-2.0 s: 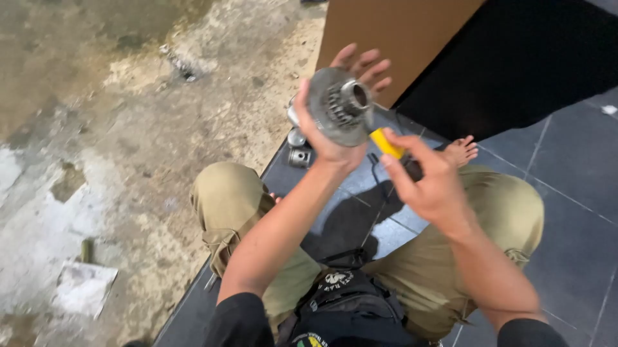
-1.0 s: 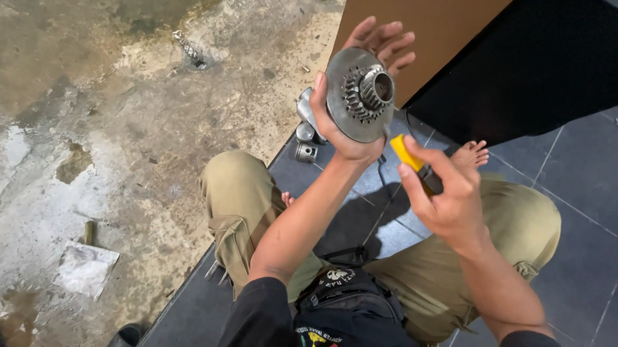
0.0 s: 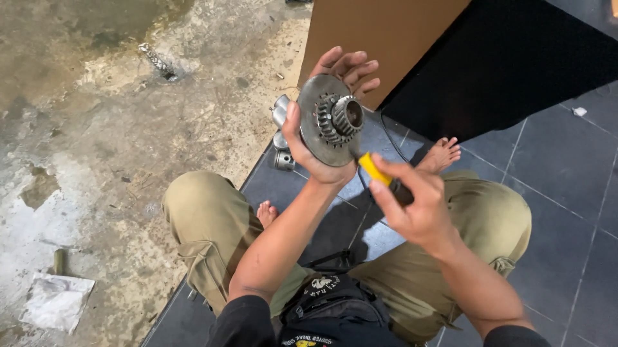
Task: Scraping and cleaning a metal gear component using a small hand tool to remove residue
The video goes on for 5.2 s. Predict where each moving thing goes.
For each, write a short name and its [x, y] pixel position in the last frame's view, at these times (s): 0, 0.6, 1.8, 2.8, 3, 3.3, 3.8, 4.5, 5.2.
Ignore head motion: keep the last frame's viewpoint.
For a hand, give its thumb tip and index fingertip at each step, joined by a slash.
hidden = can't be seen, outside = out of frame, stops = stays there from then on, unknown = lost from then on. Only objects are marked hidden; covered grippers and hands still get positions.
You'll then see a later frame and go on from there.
round metal plate with gear hub: [329, 120] [338, 122] [336, 125] [330, 128] [328, 129] [328, 130] [329, 130] stops
yellow and black utility knife: [383, 178] [390, 175] [392, 176] [389, 186] [391, 184] [389, 190] [390, 194] [388, 195] [393, 189]
left hand: [292, 104]/[341, 52] [305, 94]/[354, 58] [301, 98]/[349, 63] [294, 107]/[340, 63] [291, 110]/[335, 65] [293, 112]/[337, 65] stops
right hand: [374, 183]/[376, 160] [381, 179]/[385, 158] [383, 182]/[386, 160] [379, 194]/[384, 168] [383, 190]/[386, 168] [379, 198]/[381, 170] [381, 202]/[384, 176] [377, 202]/[379, 176] [383, 198]/[384, 171]

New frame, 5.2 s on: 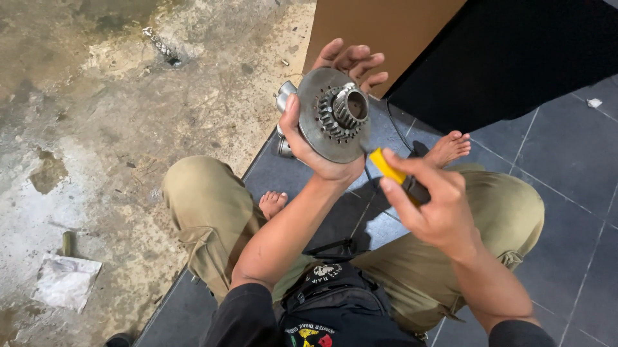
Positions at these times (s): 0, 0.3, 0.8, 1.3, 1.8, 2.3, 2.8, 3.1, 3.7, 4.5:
round metal plate with gear hub: [333, 115] [353, 107] [368, 116] [373, 115] [364, 123] [335, 113] [332, 74] [327, 76] [321, 70] [323, 70]
yellow and black utility knife: [396, 174] [410, 176] [421, 189] [432, 179] [421, 179] [410, 156] [402, 121] [395, 121] [385, 123] [381, 132]
left hand: [294, 96]/[342, 45] [312, 86]/[364, 32] [323, 90]/[385, 36] [332, 86]/[394, 41] [324, 94]/[385, 55] [284, 75]/[358, 46] [293, 33]/[359, 11] [290, 37]/[350, 16] [284, 27]/[349, 1] [289, 27]/[359, 2]
right hand: [385, 183]/[388, 156] [399, 182]/[405, 156] [409, 195]/[413, 166] [422, 185]/[424, 162] [411, 185]/[412, 161] [396, 164]/[395, 139] [391, 125]/[390, 99] [388, 128]/[384, 102] [374, 133]/[374, 106] [369, 144]/[372, 116]

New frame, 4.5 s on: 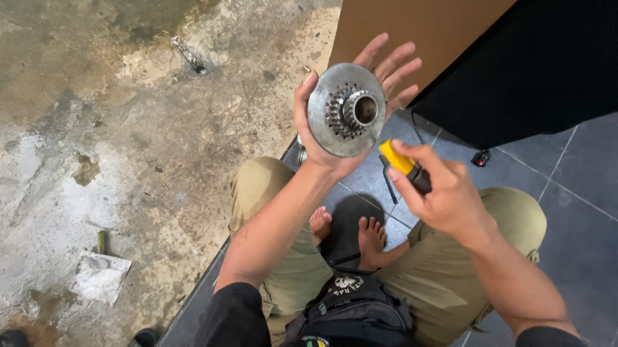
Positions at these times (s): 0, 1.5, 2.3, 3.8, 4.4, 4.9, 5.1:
round metal plate with gear hub: [347, 110] [352, 110] [352, 110] [353, 113] [353, 111] [339, 113] [318, 120]
yellow and black utility knife: [406, 166] [409, 164] [409, 161] [403, 172] [406, 166] [393, 162] [374, 165]
left hand: [313, 74]/[386, 38] [321, 72]/[390, 40] [321, 71]/[388, 42] [322, 73]/[386, 48] [321, 73]/[384, 45] [308, 78]/[367, 46] [282, 86]/[342, 54]
right hand: [393, 177]/[397, 150] [395, 172]/[397, 146] [396, 168]/[400, 142] [390, 179]/[392, 153] [394, 173]/[395, 144] [383, 168]/[381, 143] [365, 174]/[362, 148]

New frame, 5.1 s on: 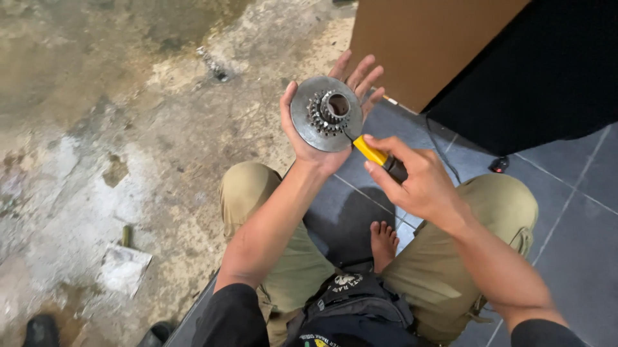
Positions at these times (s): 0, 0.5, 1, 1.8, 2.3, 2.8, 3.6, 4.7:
round metal plate with gear hub: [326, 114] [271, 128] [237, 94] [315, 83] [378, 94] [380, 106] [350, 123] [346, 124]
yellow and black utility knife: [380, 158] [334, 160] [303, 121] [380, 125] [436, 153] [440, 161] [414, 163] [405, 170]
left hand: [294, 82]/[350, 53] [230, 103]/[282, 66] [184, 67]/[245, 27] [274, 48]/[341, 8] [343, 54]/[416, 14] [345, 71]/[414, 31] [314, 88]/[377, 52] [311, 95]/[369, 60]
right hand: [371, 166]/[368, 142] [325, 168]/[319, 145] [292, 132]/[289, 107] [366, 135]/[367, 106] [419, 162]/[427, 130] [423, 167]/[429, 139] [399, 172]/[400, 146] [393, 179]/[393, 149]

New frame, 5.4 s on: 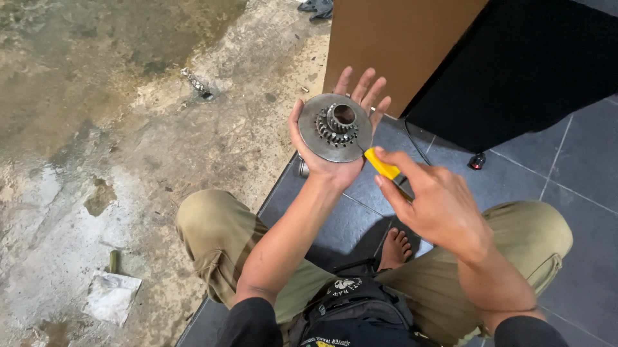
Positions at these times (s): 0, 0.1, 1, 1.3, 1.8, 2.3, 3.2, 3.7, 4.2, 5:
yellow and black utility knife: [391, 173] [393, 172] [381, 181] [382, 181] [388, 178] [391, 176] [389, 177] [388, 174] [383, 181] [378, 183]
right hand: [383, 182]/[379, 154] [384, 179]/[380, 153] [371, 189]/[366, 162] [374, 187]/[370, 163] [379, 185]/[375, 159] [383, 184]/[377, 157] [380, 186]/[375, 157] [379, 181]/[375, 154] [374, 189]/[369, 165] [371, 193]/[366, 166]

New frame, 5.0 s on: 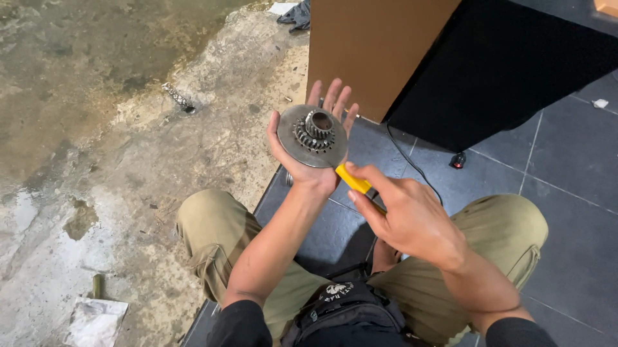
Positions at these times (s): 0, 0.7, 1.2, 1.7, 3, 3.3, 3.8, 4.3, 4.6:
left hand: [274, 112]/[320, 82] [272, 111]/[318, 81] [274, 109]/[321, 81] [273, 110]/[320, 82] [274, 110]/[321, 82] [273, 111]/[323, 78] [270, 115]/[318, 80] [266, 118]/[312, 79] [260, 125]/[299, 78]
right hand: [355, 197]/[349, 171] [355, 190]/[352, 163] [357, 187]/[352, 161] [360, 186]/[353, 159] [360, 187]/[356, 159] [360, 195]/[354, 166] [360, 199]/[353, 170] [356, 210]/[349, 178] [358, 205]/[351, 177]

